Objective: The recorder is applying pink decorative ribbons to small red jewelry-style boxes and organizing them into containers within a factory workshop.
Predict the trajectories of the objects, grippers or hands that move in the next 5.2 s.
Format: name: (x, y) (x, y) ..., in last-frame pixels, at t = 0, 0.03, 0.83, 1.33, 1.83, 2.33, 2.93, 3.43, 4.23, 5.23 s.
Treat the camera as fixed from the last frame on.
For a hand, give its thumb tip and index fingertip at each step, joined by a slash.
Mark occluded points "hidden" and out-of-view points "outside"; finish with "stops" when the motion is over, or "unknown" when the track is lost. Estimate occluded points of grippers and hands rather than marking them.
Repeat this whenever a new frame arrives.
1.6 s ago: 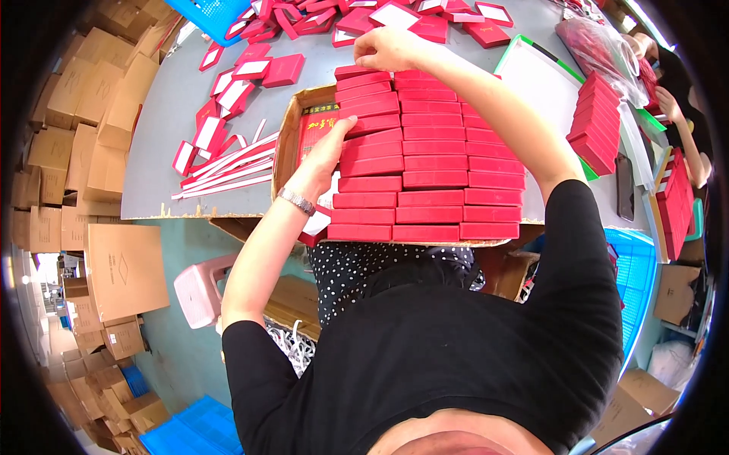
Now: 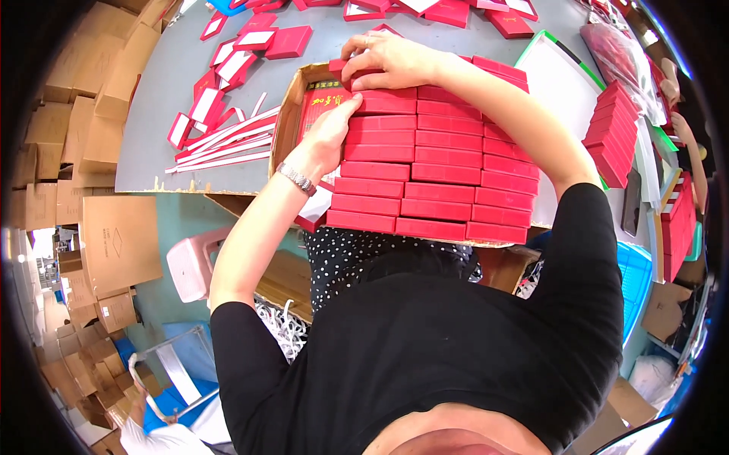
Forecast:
red box with white insert: (313, 210) (313, 210) (313, 210) (313, 210) (313, 210) (313, 210) (313, 210) (313, 210) (340, 197) (304, 150)
red box with gold lettering: (385, 31) (385, 31) (385, 31) (385, 31) (385, 31) (385, 31) (385, 31) (385, 31) (369, 32) (297, 70)
left hand: (360, 95)/(371, 98) (361, 95)/(371, 98) (351, 56)/(370, 62) (333, 69)/(350, 77) (379, 226)/(359, 137) (399, 224)/(380, 152) (410, 251)/(411, 173) (420, 244)/(415, 175) (328, 211)/(327, 200) (304, 189)/(297, 173)
right hand: (354, 80)/(348, 72) (358, 84)/(351, 76) (398, 50)/(396, 49) (463, 33)/(459, 26) (451, 43)/(449, 35) (366, 53)/(372, 46) (396, 6)/(407, 36) (448, 18)/(456, 44) (367, 41)/(366, 31) (364, 58)/(339, 49)

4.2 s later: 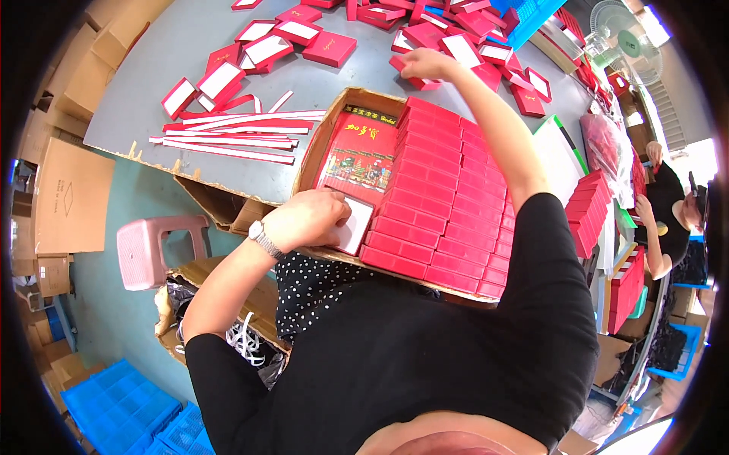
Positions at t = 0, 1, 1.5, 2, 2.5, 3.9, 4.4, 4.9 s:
red box with white insert: (351, 224) (346, 175) (330, 202) (318, 193) (336, 205) (326, 239) (322, 243) (327, 237)
red box with gold lettering: (417, 72) (405, 90) (372, 115) (362, 127) (346, 162) (328, 227) (324, 230) (332, 223)
stack of red boxes: (584, 231) (584, 231) (584, 231) (584, 231) (584, 231) (584, 230) (579, 223) (583, 169)
left hand: (330, 234)/(332, 223) (322, 209)/(321, 190) (302, 202)/(297, 190) (284, 201)/(296, 168) (323, 200)/(292, 157) (313, 259)/(309, 221) (309, 258)/(315, 218) (318, 242)/(319, 204)
right hand: (403, 76)/(402, 65) (434, 105)/(418, 88) (405, 119)/(384, 102) (392, 130)/(370, 108) (349, 190)/(344, 144) (567, 241)/(588, 218) (567, 232)/(580, 211) (589, 167)/(592, 134)

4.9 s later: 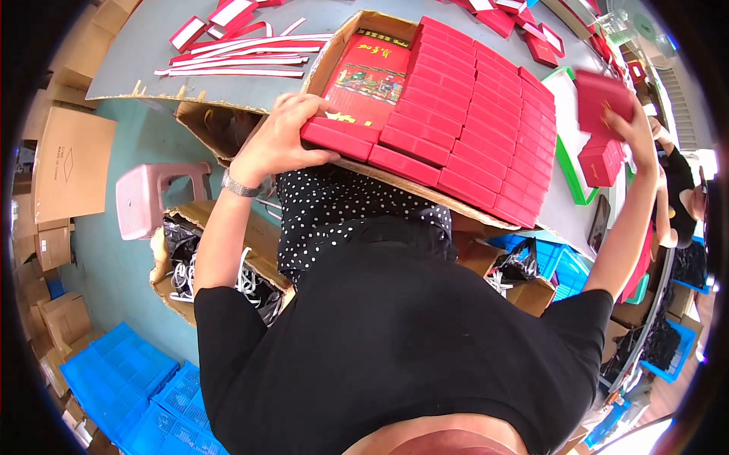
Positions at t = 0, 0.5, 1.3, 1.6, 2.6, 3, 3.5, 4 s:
stack of red boxes: (601, 105) (355, 100) (367, 90) (361, 93) (366, 99) (363, 96) (364, 104) (368, 109)
left hand: (327, 154)/(331, 111) (347, 147)/(315, 69) (340, 87)/(333, 69) (355, 112)/(337, 68) (349, 96)/(335, 78) (349, 92)/(347, 87) (349, 94)/(345, 85) (338, 92)/(344, 58)
right hand: (606, 112)/(609, 84) (362, 109)/(354, 79) (369, 78)/(368, 77) (363, 114)/(354, 83) (356, 100)/(359, 86) (347, 97)/(347, 88) (355, 90)/(351, 91) (495, 59)/(487, 47)

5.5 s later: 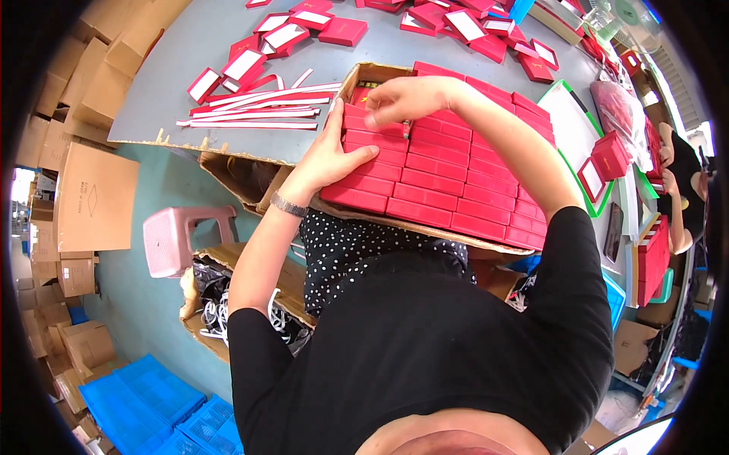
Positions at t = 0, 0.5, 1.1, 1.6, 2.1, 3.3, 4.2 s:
red box with gold lettering: (591, 180) (591, 180) (591, 180) (589, 143) (406, 55) (384, 104) (384, 104)
stack of red boxes: (611, 155) (611, 155) (611, 155) (611, 155) (611, 155) (607, 154) (584, 84)
left hand: (375, 151)/(336, 101) (373, 145)/(341, 104) (350, 114)/(356, 110) (348, 111)/(350, 108) (365, 116)/(364, 110) (343, 101)/(346, 95) (362, 101)/(354, 100)
right hand: (371, 126)/(374, 116) (365, 113)/(379, 114) (470, 91)/(461, 83) (595, 152)/(592, 147) (436, 47)/(422, 42) (602, 171)/(618, 136) (585, 94)/(591, 61)

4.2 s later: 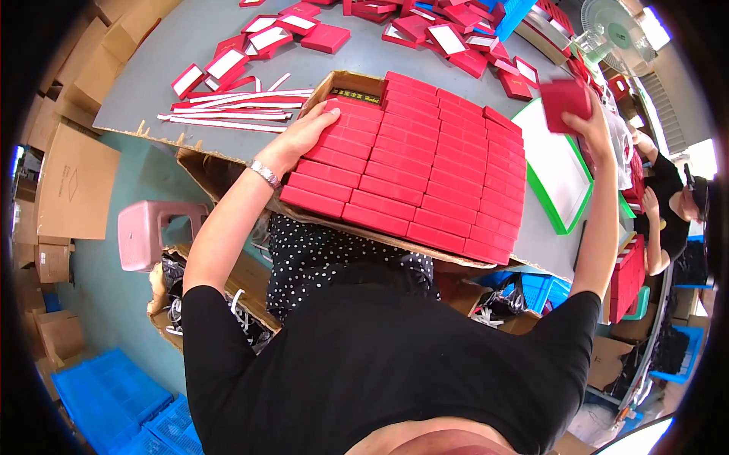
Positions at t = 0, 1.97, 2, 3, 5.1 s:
stack of red boxes: (565, 105) (361, 90) (361, 89) (357, 101) (362, 90)
red box with gold lettering: hidden (412, 47) (411, 48) (364, 80) (366, 72)
left hand: (336, 109)/(330, 107) (356, 70)/(348, 75) (357, 70)/(348, 75) (349, 75)/(331, 79) (271, 119)/(305, 113)
right hand: (565, 115)/(577, 83) (434, 27)/(423, 28) (434, 28)/(423, 29) (363, 72)/(369, 72) (545, 229)/(532, 192)

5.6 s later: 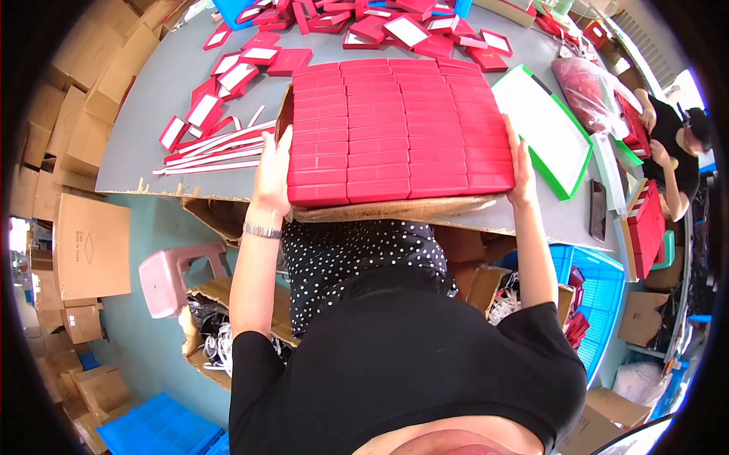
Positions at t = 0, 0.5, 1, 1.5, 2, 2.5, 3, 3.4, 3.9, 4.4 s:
red box with white insert: (318, 195) (330, 173) stops
red box with gold lettering: (318, 179) (339, 157) (339, 157) hidden hidden hidden hidden hidden hidden hidden
stack of red boxes: (319, 150) (331, 132) stops
stack of red boxes: (320, 119) (331, 103) stops
stack of red boxes: (318, 86) (330, 75) stops
pink adhesive ribbon: hidden (264, 134) (270, 125) (281, 170) (287, 172) (291, 180) (272, 204) (272, 195) (278, 192) (287, 196)
left hand: (264, 133)/(300, 124) (264, 126)/(265, 121) (273, 130)/(270, 130) (304, 191)/(302, 190) (318, 217)/(317, 211) (311, 239)/(312, 234) (282, 261)/(283, 255) (285, 254)/(285, 247) (288, 251)/(285, 245) (297, 248)/(297, 243)
right hand: (538, 139)/(504, 115) (546, 131)/(536, 118) (539, 177)/(534, 169) (323, 197)/(314, 170) (328, 214)/(313, 207) (317, 234)/(315, 220) (285, 261)/(288, 251) (290, 248)/(285, 240) (307, 244)/(294, 237) (308, 244)/(302, 239)

